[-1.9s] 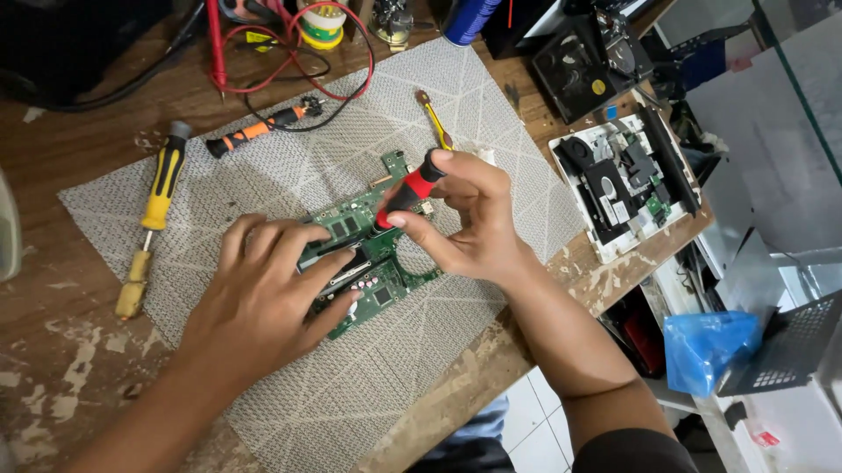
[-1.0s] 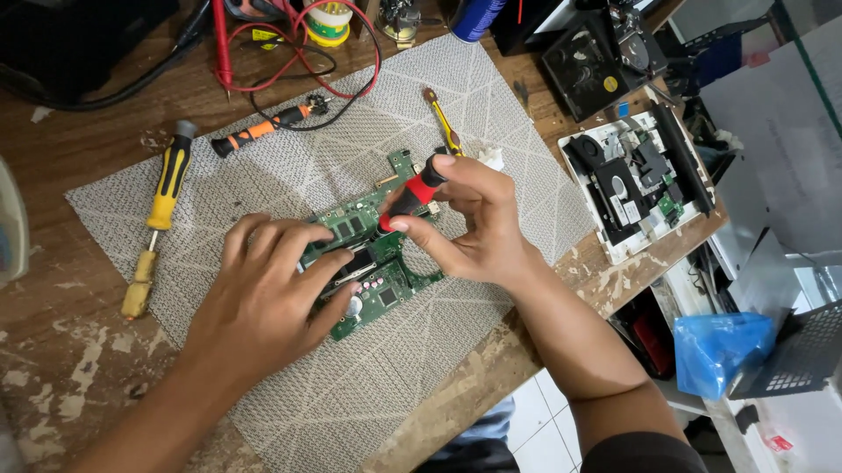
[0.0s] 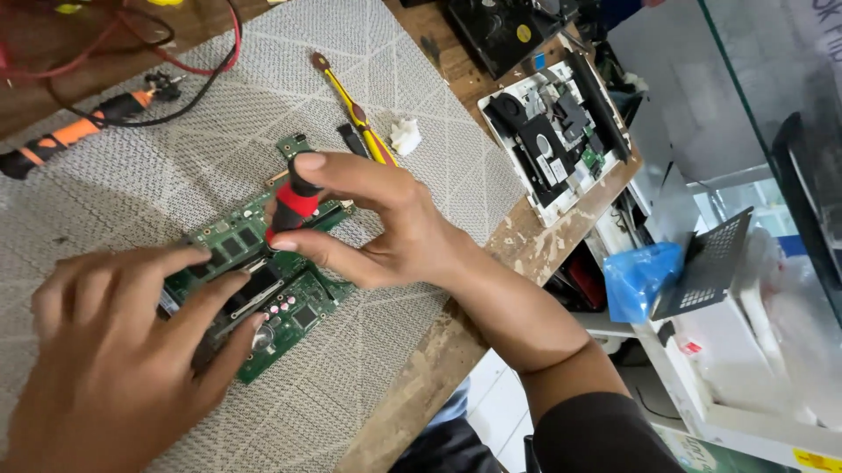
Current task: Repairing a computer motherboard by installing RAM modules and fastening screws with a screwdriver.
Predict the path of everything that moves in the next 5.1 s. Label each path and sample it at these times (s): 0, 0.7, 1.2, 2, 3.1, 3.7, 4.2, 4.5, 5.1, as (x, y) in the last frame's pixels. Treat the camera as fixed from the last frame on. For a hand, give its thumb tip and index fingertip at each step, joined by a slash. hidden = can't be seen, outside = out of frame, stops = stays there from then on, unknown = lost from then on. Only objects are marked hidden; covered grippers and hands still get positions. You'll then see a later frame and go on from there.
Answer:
red and black screwdriver: (289, 210) (290, 203) (392, 118) (601, 126) (565, 147) (559, 143) (550, 142) (537, 154) (545, 151)
green laptop motherboard: (263, 273) (261, 273) (274, 266) (453, 190) (460, 183) stops
left hand: (250, 314)/(239, 274) (282, 343)/(236, 263) (296, 353)/(232, 226) (428, 261)/(453, 151) (452, 193)/(441, 175) (450, 199)/(441, 178) (451, 197)/(442, 178) stops
right hand: (278, 236)/(311, 171) (287, 229)/(318, 158) (368, 147)/(460, 45) (576, 139)/(661, 103) (541, 165)/(631, 140) (537, 160)/(620, 138) (528, 161)/(612, 132) (530, 179)/(598, 156) (519, 168)/(593, 156)

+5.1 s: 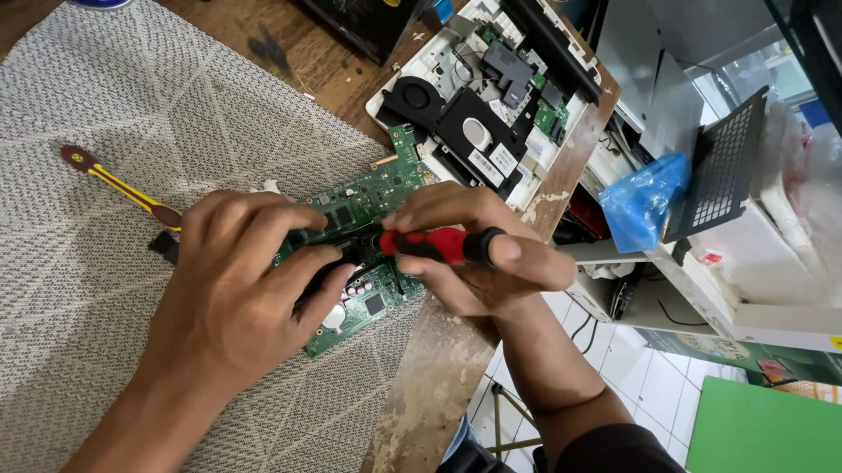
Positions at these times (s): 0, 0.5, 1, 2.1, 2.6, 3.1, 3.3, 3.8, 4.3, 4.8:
red and black screwdriver: (424, 244) (425, 240) (424, 237) (414, 244) (419, 232) (410, 228) (397, 234) (257, 399) outside outside
green laptop motherboard: (355, 251) (356, 252) (355, 252) (356, 251) (354, 253) (353, 269) (351, 257) (247, 434) outside outside
left hand: (352, 272)/(332, 252) (348, 273)/(330, 252) (347, 271)/(327, 252) (351, 272)/(333, 250) (347, 271)/(331, 246) (374, 304)/(333, 234) (367, 341)/(352, 195) outside/(197, 371) outside outside
right hand: (401, 262)/(492, 255) (407, 257)/(494, 246) (395, 262)/(496, 238) (419, 255)/(482, 248) (385, 251)/(483, 214) (384, 242)/(465, 214) (392, 250)/(452, 219) (264, 411)/(284, 365) outside outside

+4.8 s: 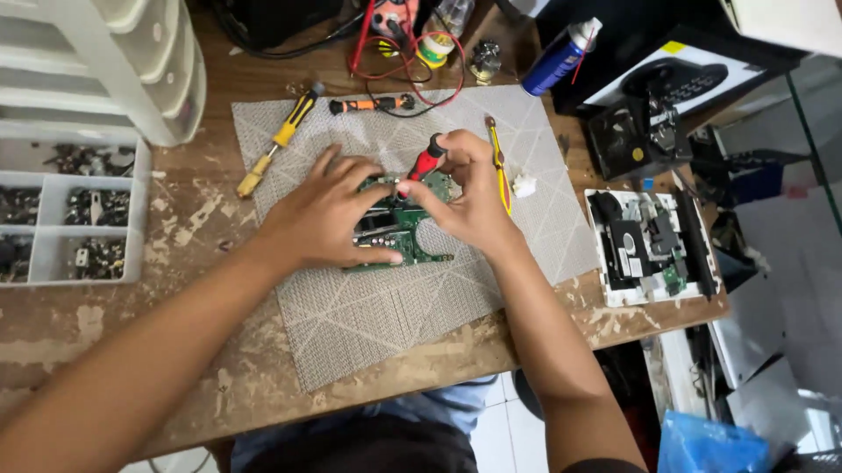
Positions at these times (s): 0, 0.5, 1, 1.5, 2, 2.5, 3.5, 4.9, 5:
red and black screwdriver: (422, 166) (426, 167) (421, 178) (426, 172) (420, 169) (420, 173) (455, 154) (439, 168) (441, 166)
left hand: (402, 263)/(391, 195) (367, 233)/(372, 210) (368, 231)/(365, 217) (369, 231)/(367, 217) (370, 231)/(369, 218) (369, 229)/(369, 216) (343, 217)/(341, 217) (346, 224)/(339, 221) (345, 225)/(337, 221)
right hand: (411, 185)/(447, 142) (412, 185)/(447, 140) (405, 197)/(438, 162) (409, 188)/(453, 154) (399, 189)/(431, 148) (399, 189)/(436, 149) (436, 168)/(494, 121) (423, 183)/(469, 134) (424, 181)/(470, 133)

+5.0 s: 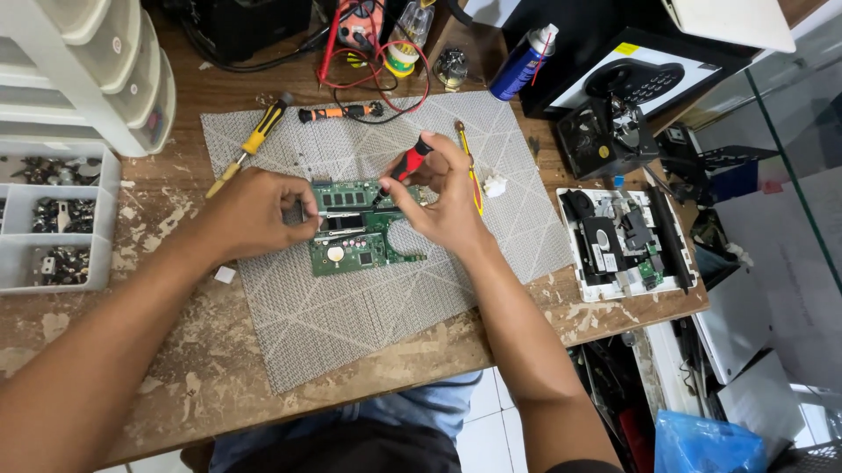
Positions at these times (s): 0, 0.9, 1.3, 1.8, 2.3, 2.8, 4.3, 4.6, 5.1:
red and black screwdriver: (404, 167) (419, 152) (401, 161) (398, 168) (408, 154) stops
left hand: (316, 227)/(308, 224) (294, 167)/(309, 154) (291, 170)/(303, 161) (284, 167)/(304, 159) (299, 170)/(303, 162) (303, 166)/(301, 161) (322, 176)/(311, 143) (320, 177)/(310, 137) (327, 186)/(312, 138)
right hand: (389, 182)/(429, 134) (403, 164)/(454, 116) (392, 167)/(427, 119) (384, 174)/(412, 128) (401, 161)/(434, 113) (395, 165)/(427, 115) (409, 155)/(440, 116) (405, 156)/(433, 121) (408, 156)/(436, 122)

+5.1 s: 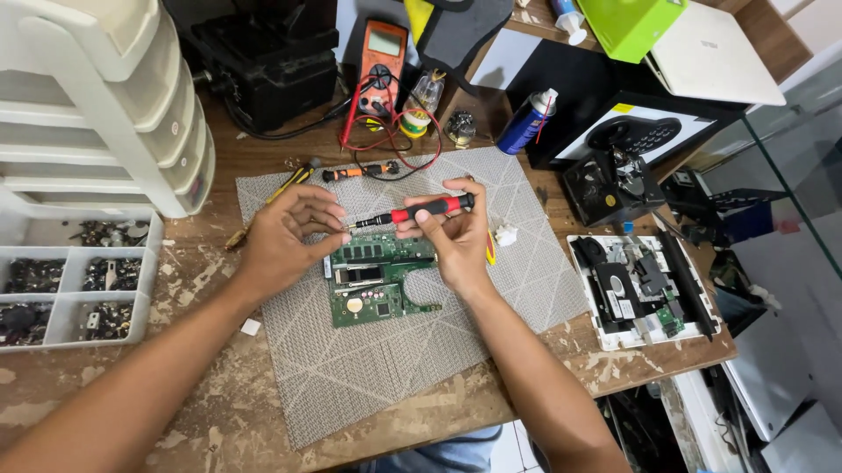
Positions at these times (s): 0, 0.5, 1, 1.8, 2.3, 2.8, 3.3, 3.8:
red and black screwdriver: (417, 213) (425, 210) (421, 226) (394, 250) (392, 251) (386, 251) (386, 252) (377, 255)
left hand: (347, 241)/(334, 198) (338, 237)/(339, 212) (336, 291)/(338, 268) (329, 287)/(330, 272) (328, 287)/(328, 275) (325, 290)/(326, 275) (326, 289)/(326, 276) (335, 298)/(331, 277)
right hand: (423, 212)/(448, 181) (430, 208)/(457, 177) (416, 228)/(466, 188) (389, 260)/(424, 223) (382, 263)/(419, 223) (381, 264)/(414, 225) (385, 263)/(417, 226) (374, 272)/(400, 239)

